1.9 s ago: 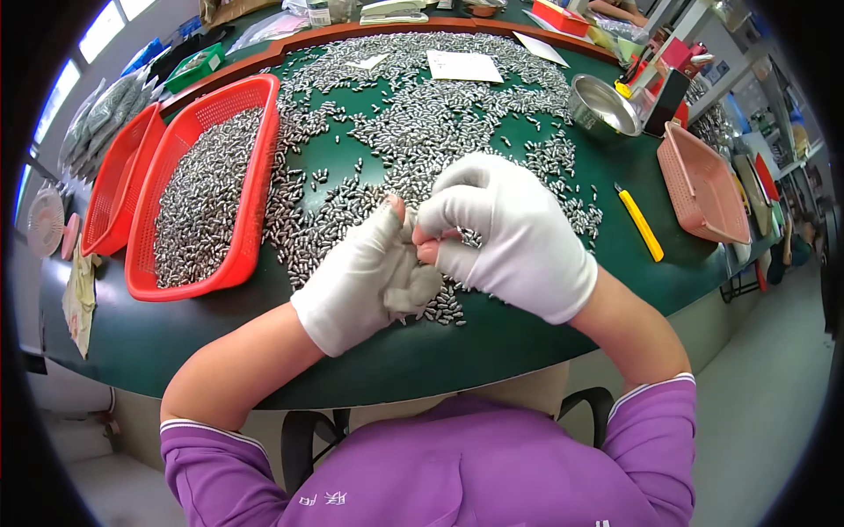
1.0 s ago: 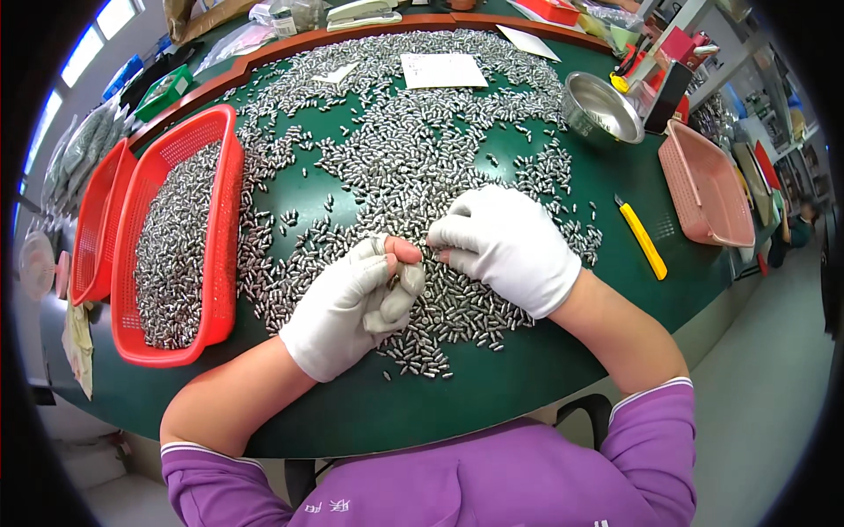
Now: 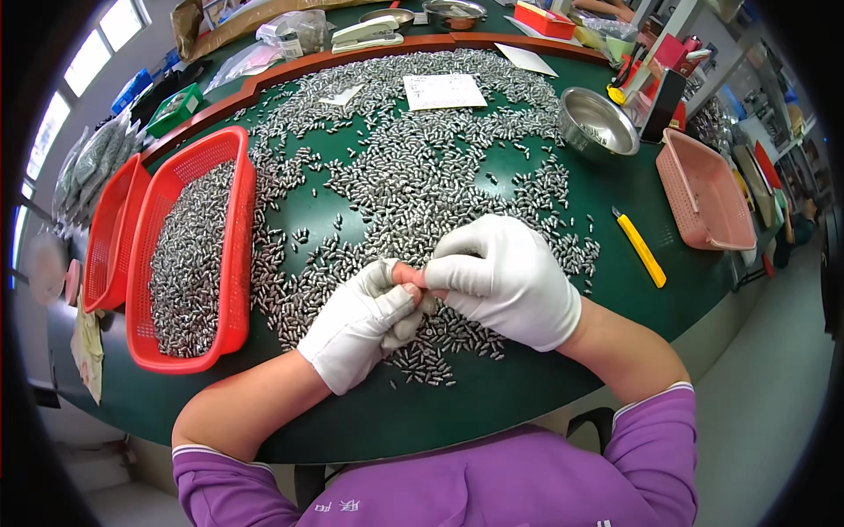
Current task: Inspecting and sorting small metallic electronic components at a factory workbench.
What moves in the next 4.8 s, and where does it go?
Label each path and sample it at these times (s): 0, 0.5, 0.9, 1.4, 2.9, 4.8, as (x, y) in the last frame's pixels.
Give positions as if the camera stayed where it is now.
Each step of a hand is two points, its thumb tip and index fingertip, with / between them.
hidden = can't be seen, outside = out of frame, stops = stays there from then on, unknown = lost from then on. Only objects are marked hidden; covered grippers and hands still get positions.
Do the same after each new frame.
small silver metal component: (423, 289) (416, 283) (409, 279) hidden hidden hidden
right hand: (438, 291)/(427, 277) (460, 258)/(453, 238) (462, 255)/(465, 247) (455, 259)/(456, 252) (430, 302)/(425, 279) (458, 258)/(465, 247)

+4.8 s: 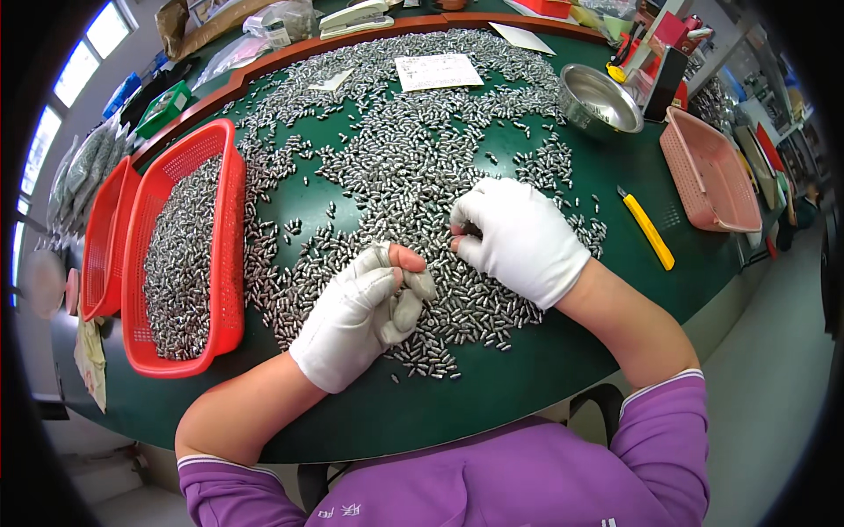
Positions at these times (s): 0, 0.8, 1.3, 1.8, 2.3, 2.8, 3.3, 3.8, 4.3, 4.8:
small silver metal component: hidden (427, 268) (413, 270) (410, 267) (412, 266) (409, 267) (404, 267) (406, 269) (397, 272) hidden
left hand: (398, 269)/(414, 262) (420, 277)/(423, 278) (414, 266)/(417, 275) (410, 268)/(412, 267) (411, 265)/(412, 269) (412, 264)/(411, 271) (405, 264)/(403, 271) (411, 268)/(402, 270) (402, 272)/(405, 256) (418, 271)/(423, 269)
right hand: (457, 242)/(464, 229) (437, 269)/(435, 255) (455, 240)/(453, 231) (452, 247)/(450, 240) (451, 249)/(447, 236) (444, 245)/(448, 236) (654, 90)/(660, 87) (533, 141)/(535, 134) (462, 239)/(459, 231) (444, 263)/(446, 248)

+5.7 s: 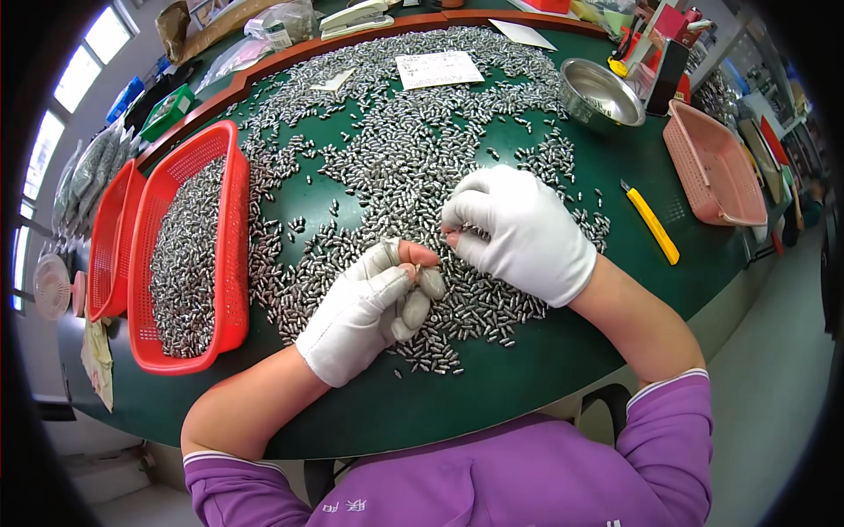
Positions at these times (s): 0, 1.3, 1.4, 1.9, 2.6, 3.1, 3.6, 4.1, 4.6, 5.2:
small silver metal component: hidden hidden hidden hidden hidden hidden (434, 263) (415, 264) (409, 267) hidden
left hand: (415, 258)/(429, 263) (425, 274)/(429, 270) (426, 276)/(429, 271) (414, 256)/(421, 271) (405, 264)/(418, 262) (410, 264)/(418, 260) (423, 268)/(425, 269) (413, 254)/(420, 268) (419, 270)/(419, 263) (421, 264)/(420, 263)
right hand: (457, 239)/(459, 228) (443, 278)/(433, 258) (442, 276)/(429, 253) (457, 245)/(458, 236) (460, 244)/(457, 235) (454, 246)/(451, 234) (452, 259)/(447, 239) (460, 248)/(461, 238) (457, 255)/(454, 244) (449, 249)/(449, 236)

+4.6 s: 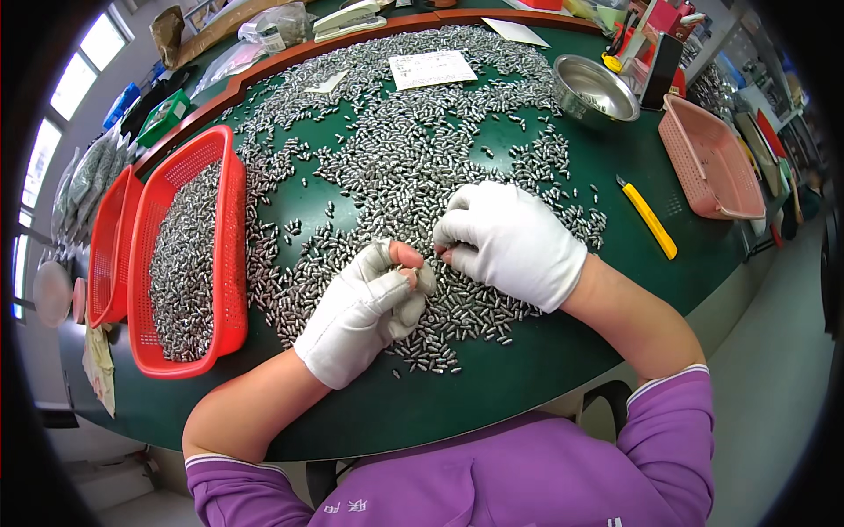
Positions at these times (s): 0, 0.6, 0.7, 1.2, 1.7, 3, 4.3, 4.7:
left hand: (413, 270)/(414, 263) (415, 264)/(415, 263) (419, 266)/(420, 266) (410, 256)/(422, 270) (413, 265)/(426, 264) (402, 255)/(417, 258) (416, 268)/(425, 267) (412, 265)/(417, 268)
right hand: (452, 254)/(449, 243) (443, 248)/(443, 235) (437, 259)/(433, 245) (447, 245)/(446, 234) (434, 267)/(436, 248) (445, 247)/(445, 237) (459, 238)/(460, 233) (463, 262)/(461, 253)

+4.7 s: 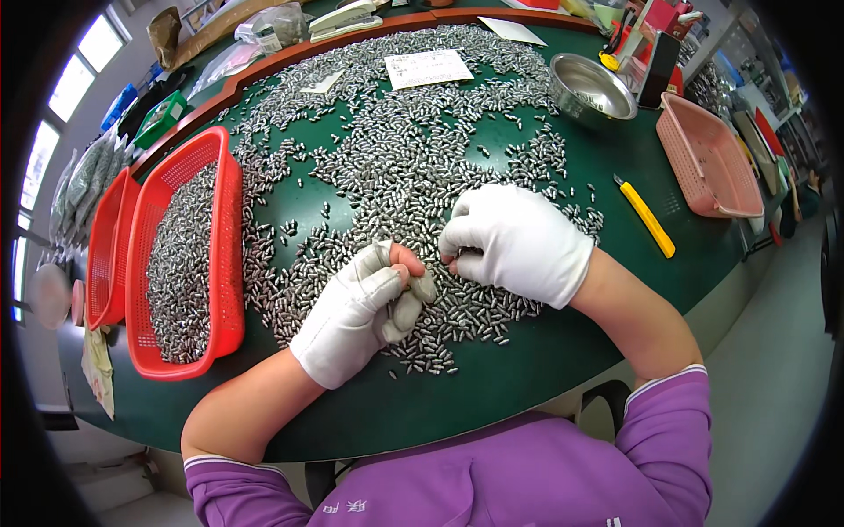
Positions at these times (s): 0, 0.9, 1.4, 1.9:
right hand: (459, 262)/(457, 253) (450, 240)/(448, 229) (435, 275)/(421, 260) (445, 249)/(437, 239)

